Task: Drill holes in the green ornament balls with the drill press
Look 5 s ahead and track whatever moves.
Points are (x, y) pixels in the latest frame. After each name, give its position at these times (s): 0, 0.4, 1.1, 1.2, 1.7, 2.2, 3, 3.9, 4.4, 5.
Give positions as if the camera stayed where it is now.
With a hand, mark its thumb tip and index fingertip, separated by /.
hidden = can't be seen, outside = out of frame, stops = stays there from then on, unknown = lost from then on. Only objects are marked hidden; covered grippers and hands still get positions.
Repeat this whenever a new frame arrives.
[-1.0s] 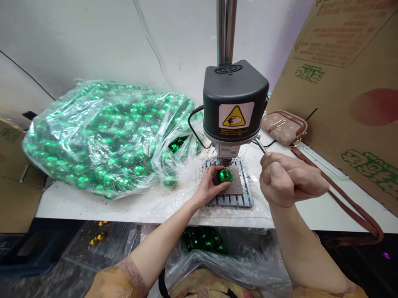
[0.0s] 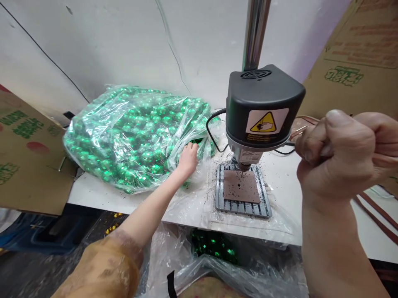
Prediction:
green ornament ball: hidden hidden (211, 150) (212, 150) (226, 173) (230, 171) (239, 177) (241, 181) stops
left hand: (194, 154)/(201, 152) (199, 145)/(198, 147) (213, 159)/(212, 148) (217, 162)/(216, 149) (226, 167)/(222, 162) (232, 170)/(225, 164) (243, 185)/(238, 169) (246, 191)/(239, 173) stops
right hand: (329, 116)/(336, 156) (328, 117)/(336, 157) (327, 118)/(336, 160) (327, 120)/(337, 162) (327, 122)/(337, 166) (328, 122)/(329, 164) (332, 122)/(339, 165) (321, 141)/(335, 177) (313, 159)/(332, 187) (316, 141)/(329, 178)

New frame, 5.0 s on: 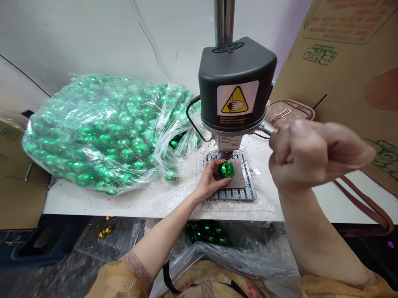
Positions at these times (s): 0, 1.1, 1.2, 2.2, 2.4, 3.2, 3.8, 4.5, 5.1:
green ornament ball: hidden hidden hidden (216, 162) (219, 165) (226, 169) stops
right hand: (289, 121)/(302, 158) (300, 85)/(304, 132) (299, 85)/(303, 132) (303, 86)/(297, 135) (304, 86)/(296, 135) (300, 90)/(300, 140) (290, 130)/(304, 163) (278, 152)/(295, 175) (288, 98)/(302, 138)

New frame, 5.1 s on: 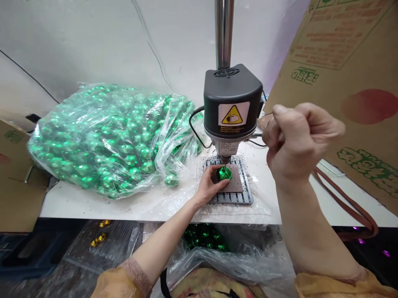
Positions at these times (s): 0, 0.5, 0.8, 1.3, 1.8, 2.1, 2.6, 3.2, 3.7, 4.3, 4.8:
green ornament ball: (225, 174) (219, 250) hidden hidden hidden hidden hidden hidden hidden hidden hidden
green ornament ball: hidden hidden hidden (190, 153) (218, 170) (221, 172) (225, 174) (225, 174) (225, 175) (225, 175) (219, 244)
left hand: (229, 179)/(222, 167) (222, 241)/(220, 220) (173, 153)/(178, 149) (196, 156)/(193, 149) (220, 170)/(216, 162) (224, 174)/(222, 164) (229, 181)/(224, 167) (229, 181)/(224, 167) (230, 181)/(224, 167) (229, 180)/(222, 167) (230, 258)/(229, 237)
right hand: (273, 114)/(285, 145) (279, 104)/(284, 137) (278, 105)/(286, 139) (279, 106)/(287, 141) (279, 107)/(286, 141) (280, 107)/(287, 140) (279, 107)/(288, 142) (272, 145)/(287, 167) (267, 155)/(282, 174) (276, 129)/(286, 159) (279, 111)/(282, 144)

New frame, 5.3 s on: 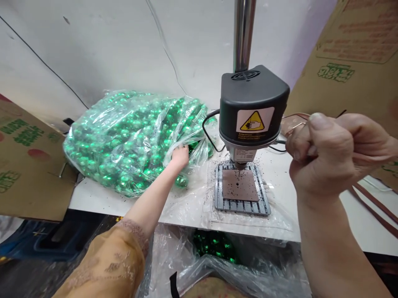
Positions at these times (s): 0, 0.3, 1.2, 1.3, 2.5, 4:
drill press feed lever: (282, 142) (281, 142) (284, 142) (285, 142) (283, 144) (280, 152)
green ornament ball: hidden (197, 154) (234, 174) (236, 175) (239, 180) (239, 181)
left hand: (188, 150)/(191, 150) (199, 162)/(202, 152) (237, 179)/(232, 166) (239, 181)/(234, 167) (242, 189)/(236, 173) (243, 189)/(236, 173)
right hand: (312, 117)/(320, 157) (315, 119)/(317, 158) (311, 124)/(322, 159) (313, 124)/(322, 160) (309, 127)/(319, 164) (285, 172)/(305, 196)

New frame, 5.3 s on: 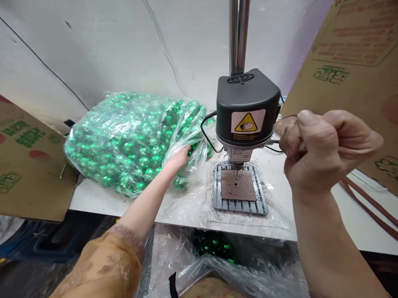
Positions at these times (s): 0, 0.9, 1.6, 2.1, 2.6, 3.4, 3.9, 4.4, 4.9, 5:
drill press feed lever: (275, 142) (275, 142) hidden hidden (285, 131) (278, 146) (276, 142) stops
green ornament ball: hidden hidden hidden hidden hidden (192, 145) (199, 155) (218, 169) (230, 173) (231, 173)
left hand: (193, 153)/(194, 151) (216, 163)/(220, 168) unknown

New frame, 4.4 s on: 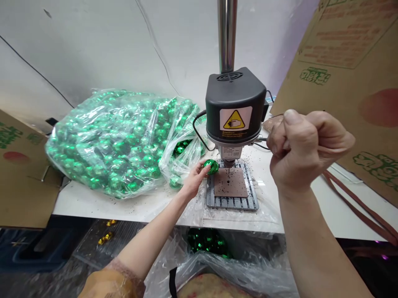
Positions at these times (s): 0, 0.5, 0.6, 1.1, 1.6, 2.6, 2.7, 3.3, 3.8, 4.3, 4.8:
green ornament ball: (211, 167) (223, 171) (223, 171) (225, 174) (229, 177) (230, 178) (230, 178) (230, 177) (231, 178) (225, 213) hidden
left hand: (210, 163)/(211, 161) (224, 173)/(223, 162) (226, 173)/(224, 162) (227, 177)/(225, 164) (235, 186)/(229, 170) (235, 185)/(229, 170) (235, 185)/(228, 170) (235, 186)/(229, 171) (235, 186)/(229, 171) (234, 225)/(225, 203) (194, 178)/(201, 171)
right hand: (285, 115)/(287, 149) (289, 112)/(298, 149) (287, 111)/(296, 148) (288, 112)/(299, 149) (288, 114)/(293, 150) (280, 145)/(295, 171) (279, 148)/(294, 174) (272, 159)/(291, 181) (269, 161)/(289, 185) (283, 113)/(290, 147) (284, 117)/(291, 148)

